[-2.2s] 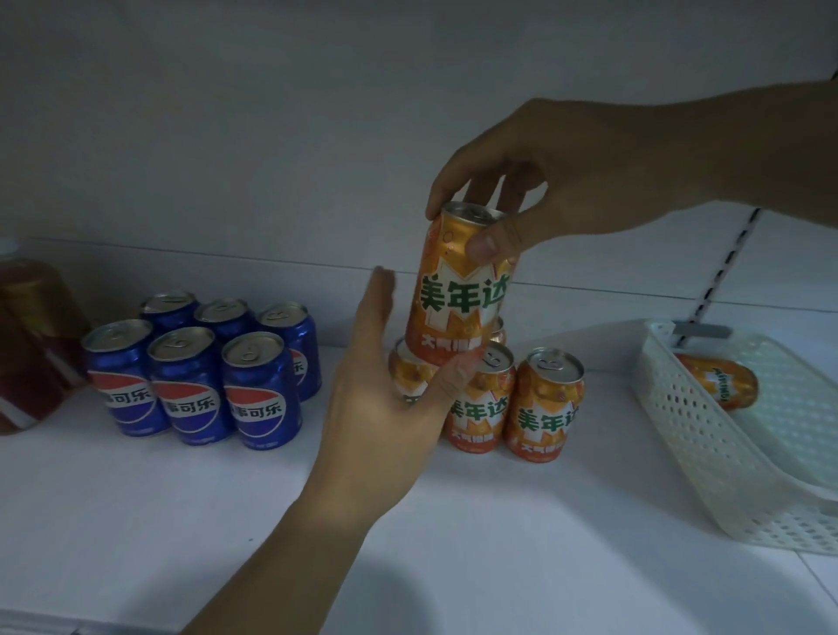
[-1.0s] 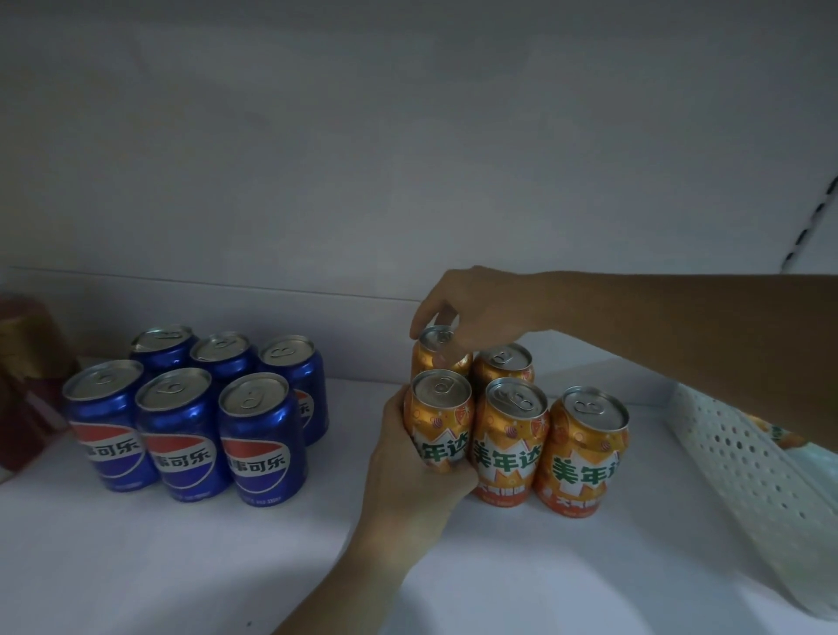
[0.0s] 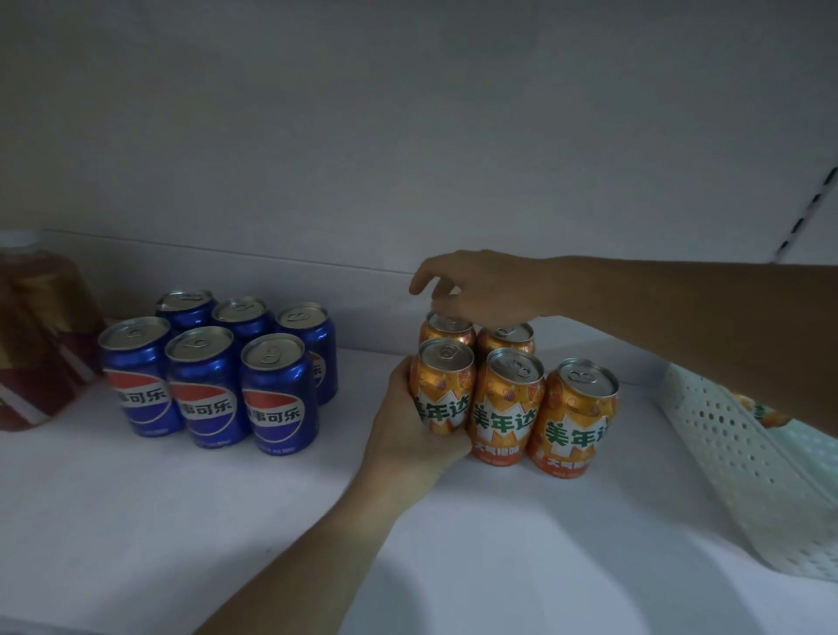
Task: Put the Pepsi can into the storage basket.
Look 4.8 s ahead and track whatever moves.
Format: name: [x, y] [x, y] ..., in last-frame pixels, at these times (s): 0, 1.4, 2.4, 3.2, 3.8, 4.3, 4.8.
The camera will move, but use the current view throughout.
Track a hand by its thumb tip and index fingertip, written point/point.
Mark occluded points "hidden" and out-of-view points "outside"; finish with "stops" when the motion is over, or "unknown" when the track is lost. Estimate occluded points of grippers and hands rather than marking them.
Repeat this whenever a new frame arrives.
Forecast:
blue Pepsi can: [279, 394] [324, 319] [358, 322] [357, 330] [343, 338] [342, 330] [338, 333]
left hand: [479, 443]/[443, 364] [252, 265]/[370, 314] [314, 308]/[397, 340] [303, 311]/[363, 321] [276, 307]/[341, 315] [278, 304]/[354, 308] [283, 303]/[346, 304]
right hand: [420, 302]/[402, 287] [290, 159]/[259, 185] [312, 198]/[310, 191] [305, 241]/[315, 244] [325, 253]/[319, 251] [332, 249]/[323, 249] [332, 259]/[318, 252]

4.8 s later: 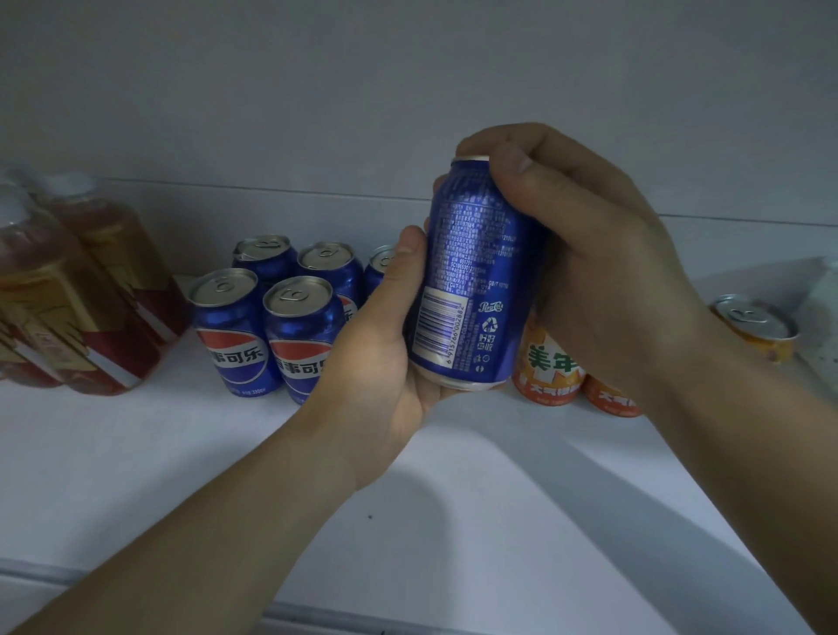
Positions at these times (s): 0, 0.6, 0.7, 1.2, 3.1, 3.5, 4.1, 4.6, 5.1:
blue Pepsi can: [474, 275] [483, 280] [485, 285] [486, 293] [503, 284] [526, 298] [503, 303] [486, 316] [403, 330]
left hand: [430, 239]/[477, 240] [426, 246]/[486, 244] [429, 247]/[490, 252] [432, 259]/[501, 255] unknown
right hand: [496, 176]/[468, 170] [495, 166]/[457, 160] [494, 170]/[449, 161] [504, 175]/[459, 164] [520, 153]/[492, 155] [537, 174]/[494, 213] [537, 167]/[498, 173] [492, 285]/[473, 157] [379, 290]/[372, 239]

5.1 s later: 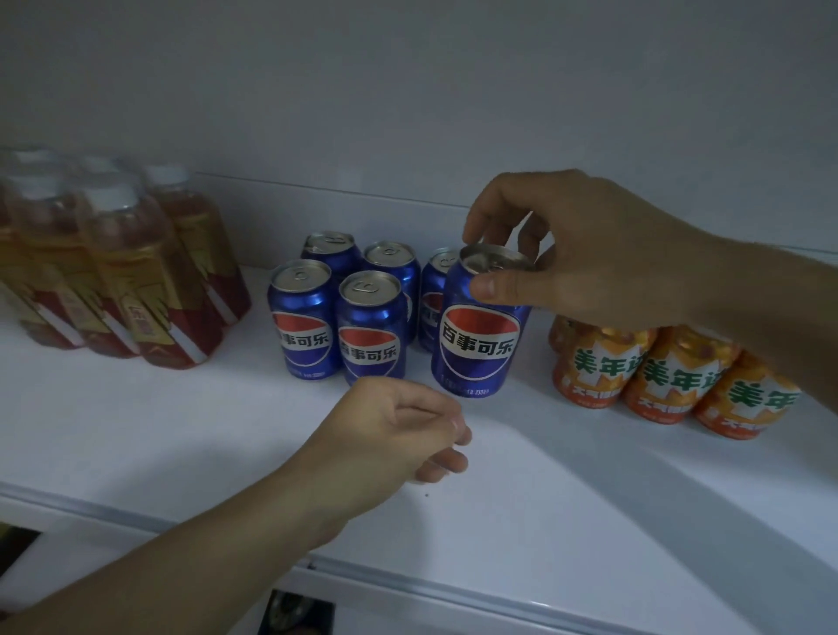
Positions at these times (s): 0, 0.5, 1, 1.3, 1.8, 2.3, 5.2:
blue Pepsi can: [481, 322] [441, 340] stops
blue Pepsi can: [437, 296] [437, 296] [437, 296] [437, 296] [466, 264] [632, 332] [624, 371]
left hand: [455, 428]/[466, 422] [465, 432]/[471, 408] [458, 427]/[468, 404] [456, 424]/[470, 405] [480, 422]/[491, 418] [583, 280]/[713, 351] [614, 304]/[650, 349]
right hand: [471, 283]/[462, 239] [424, 322]/[451, 286] [431, 323]/[444, 288] [430, 284]/[447, 258] [449, 241]/[458, 223] [663, 213]/[581, 221] [706, 291]/[634, 270]

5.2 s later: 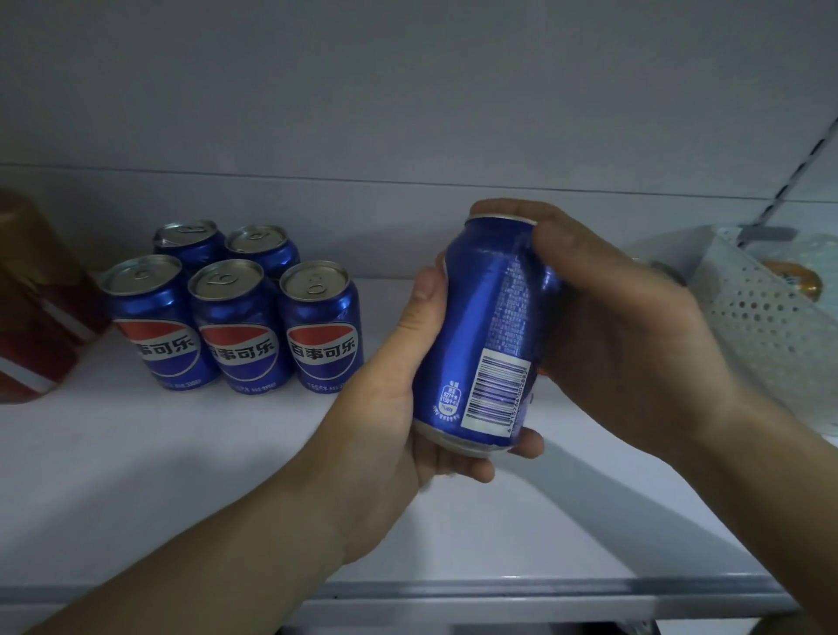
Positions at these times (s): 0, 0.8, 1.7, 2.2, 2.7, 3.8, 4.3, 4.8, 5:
blue Pepsi can: [486, 334] [495, 340] [491, 333] [507, 330] [511, 349] [532, 317] [414, 232] [307, 117] [315, 173]
left hand: [455, 267]/[510, 307] [459, 291]/[516, 319] [484, 304]/[507, 319] [459, 301]/[507, 314] [459, 313]/[524, 328] [498, 314]/[535, 329] [429, 340]/[379, 202] [307, 323]/[310, 324] [376, 431]/[379, 418]
right hand: [531, 242]/[476, 229] [531, 242]/[485, 232] [535, 235]/[491, 242] [545, 216]/[503, 217] [551, 240]/[509, 213] [573, 183]/[513, 228] unknown

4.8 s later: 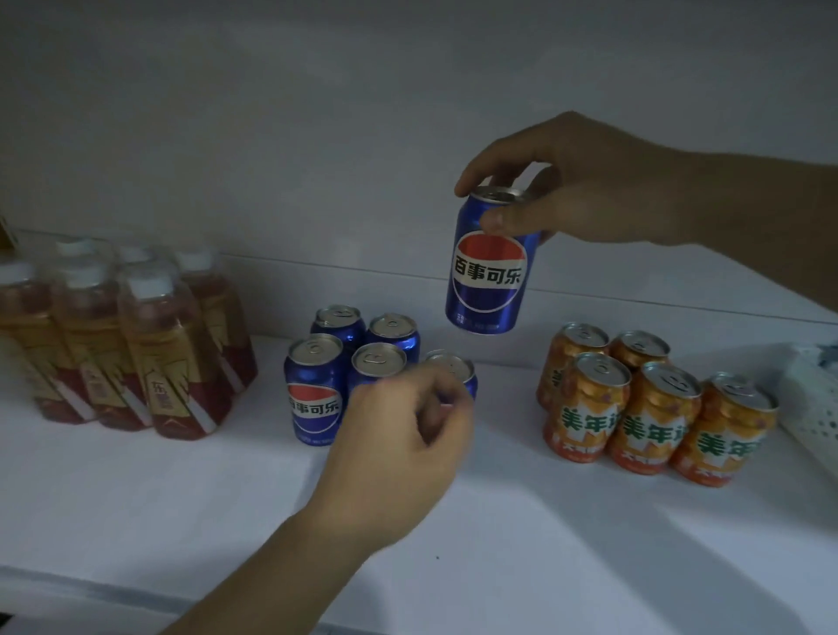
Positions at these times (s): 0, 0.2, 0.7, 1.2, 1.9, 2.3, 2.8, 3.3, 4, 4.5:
blue Pepsi can: [490, 262] [463, 286] [451, 332] [447, 341] stops
blue Pepsi can: [376, 371] [376, 371] [376, 371] [376, 371] [376, 371] [376, 371] [377, 391] [394, 310] [570, 355] [591, 387]
left hand: [465, 406]/[470, 408] [509, 505]/[504, 493] [478, 506]/[473, 463] [480, 500]/[474, 453] [470, 489]/[470, 457] [469, 490]/[469, 461] [451, 493]/[433, 506] [416, 421]/[421, 455] [562, 371]/[558, 357] [561, 368]/[577, 385]
right hand: [485, 208]/[466, 177] [460, 245]/[447, 224] [438, 321]/[429, 300] [429, 340]/[422, 324] [436, 329]/[425, 321] [436, 331]/[428, 319] [366, 363]/[362, 333] [414, 254]/[420, 199] [619, 353]/[599, 282] [638, 344]/[594, 313]

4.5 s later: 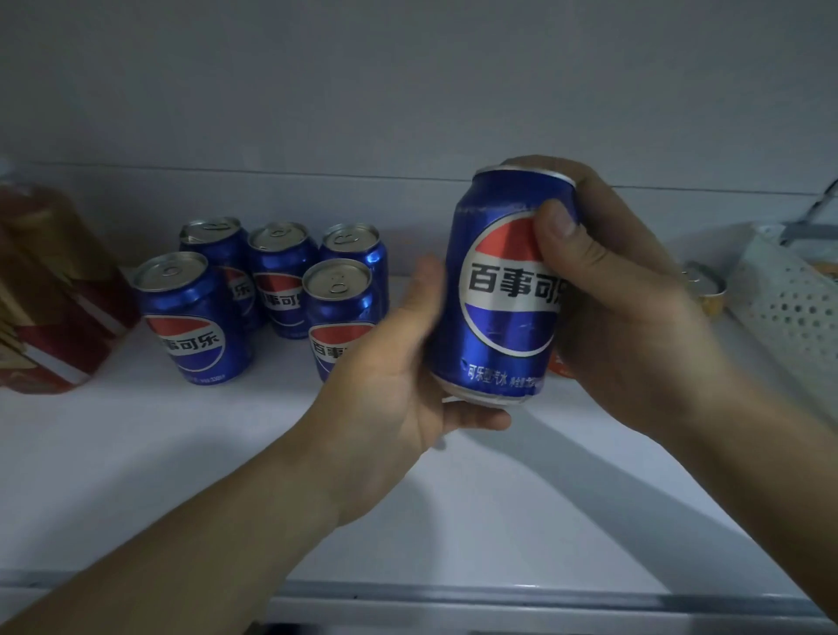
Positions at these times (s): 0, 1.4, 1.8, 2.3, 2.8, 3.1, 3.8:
blue Pepsi can: [503, 285] [502, 298] [494, 288] [504, 293] [502, 302] [495, 289] [495, 303]
left hand: [451, 262]/[491, 286] [466, 282]/[519, 299] [456, 253]/[509, 295] [471, 262]/[526, 307] [473, 283]/[516, 298] [445, 270]/[496, 279] [452, 281]/[526, 272]
right hand: [540, 216]/[495, 183] [548, 190]/[497, 187] [544, 195]/[529, 141] [539, 194]/[497, 177] [526, 222]/[492, 172] [539, 203]/[493, 176] [532, 213]/[488, 189]

